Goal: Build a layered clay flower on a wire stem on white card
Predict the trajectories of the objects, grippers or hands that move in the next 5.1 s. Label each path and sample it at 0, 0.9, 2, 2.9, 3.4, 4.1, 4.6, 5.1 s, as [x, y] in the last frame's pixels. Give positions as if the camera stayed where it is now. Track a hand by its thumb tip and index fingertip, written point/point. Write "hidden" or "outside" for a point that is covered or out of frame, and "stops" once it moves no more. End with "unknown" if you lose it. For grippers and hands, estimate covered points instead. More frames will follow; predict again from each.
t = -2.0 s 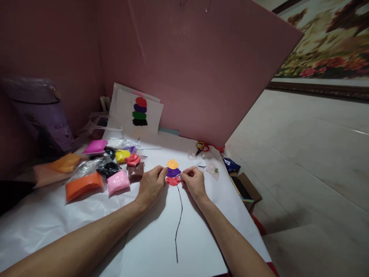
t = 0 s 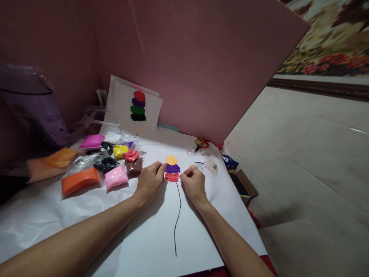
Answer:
small clear plastic fork: [179, 177] [182, 176] [177, 173] [178, 170] [176, 169] [176, 171] stops
left hand: [166, 164]/[165, 174] [166, 164]/[165, 175] [166, 165]/[165, 175] [178, 174]/[178, 176] [173, 169]/[174, 170] [176, 170]/[177, 172] [176, 170]/[178, 172] [171, 172]/[175, 174]
right hand: [184, 176]/[185, 176] [187, 176]/[188, 175] [179, 168]/[181, 168] [181, 175]/[180, 168] [186, 167]/[186, 160] [190, 164]/[188, 165] stops

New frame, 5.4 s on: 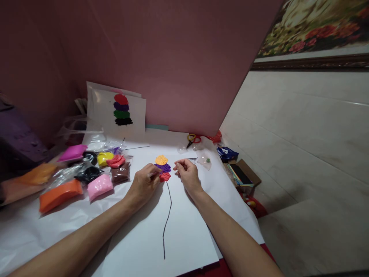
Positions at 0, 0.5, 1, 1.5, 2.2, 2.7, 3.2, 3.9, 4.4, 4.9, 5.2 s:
small clear plastic fork: [161, 173] [161, 173] [161, 173] [161, 173] [163, 173] [158, 167] [165, 174] [171, 168] [171, 168] [169, 172] [169, 173]
left hand: [157, 174]/[162, 175] [158, 172]/[163, 173] [159, 174]/[163, 175] [157, 175]/[161, 177] [159, 174]/[163, 177] [155, 170]/[158, 169] [165, 178]/[169, 178] [151, 162]/[149, 161] [151, 163]/[152, 167] stops
right hand: [177, 163]/[175, 164] [176, 163]/[175, 165] [176, 164]/[175, 164] [176, 163]/[175, 165] [176, 164]/[175, 165] [178, 163]/[176, 164] [169, 174]/[161, 175] [174, 164]/[173, 168] [172, 166]/[175, 166] [172, 168]/[173, 170] [172, 169]/[173, 170]

